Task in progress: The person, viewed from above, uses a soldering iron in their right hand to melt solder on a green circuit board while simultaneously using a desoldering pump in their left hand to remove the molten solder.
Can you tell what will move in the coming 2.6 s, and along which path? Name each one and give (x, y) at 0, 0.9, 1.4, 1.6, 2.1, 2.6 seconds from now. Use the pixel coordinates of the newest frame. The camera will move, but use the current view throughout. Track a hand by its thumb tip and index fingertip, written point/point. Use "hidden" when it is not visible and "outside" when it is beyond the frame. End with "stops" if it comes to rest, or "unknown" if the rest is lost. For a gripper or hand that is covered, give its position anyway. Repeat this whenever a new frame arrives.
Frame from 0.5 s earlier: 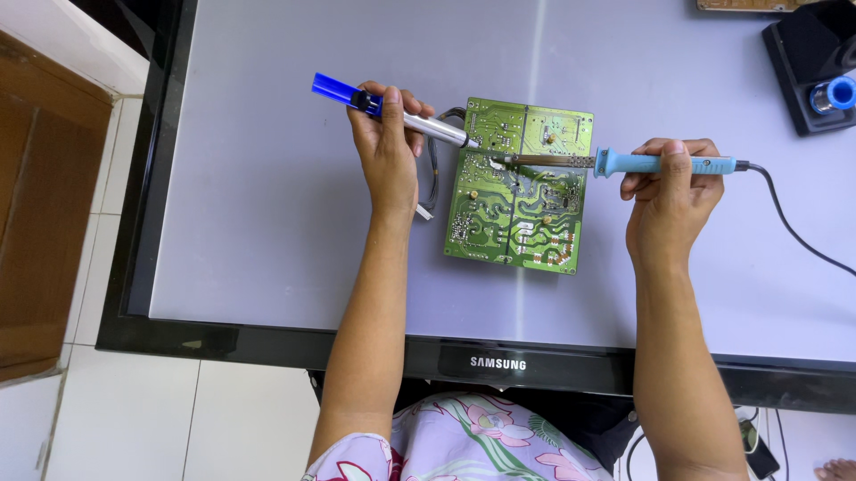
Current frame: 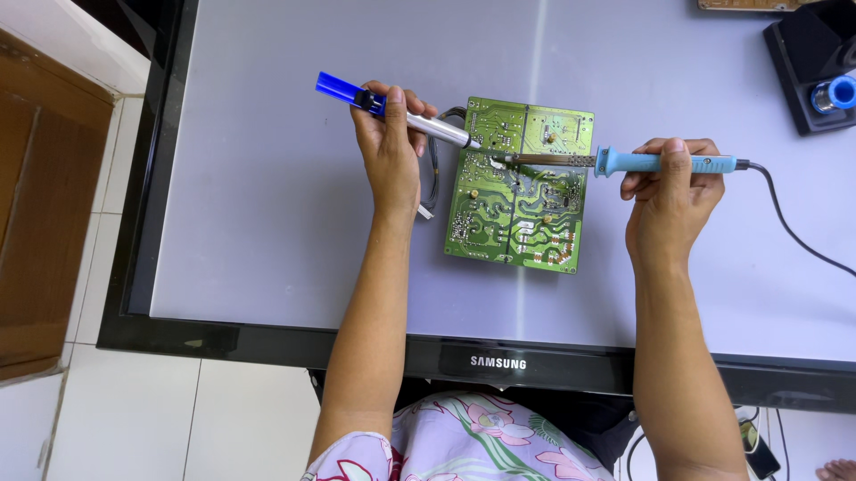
right hand: (675, 138)/(665, 159) (676, 142)/(664, 161) (698, 141)/(682, 163) (684, 141)/(674, 162) (676, 140)/(666, 162) (675, 140)/(662, 161)

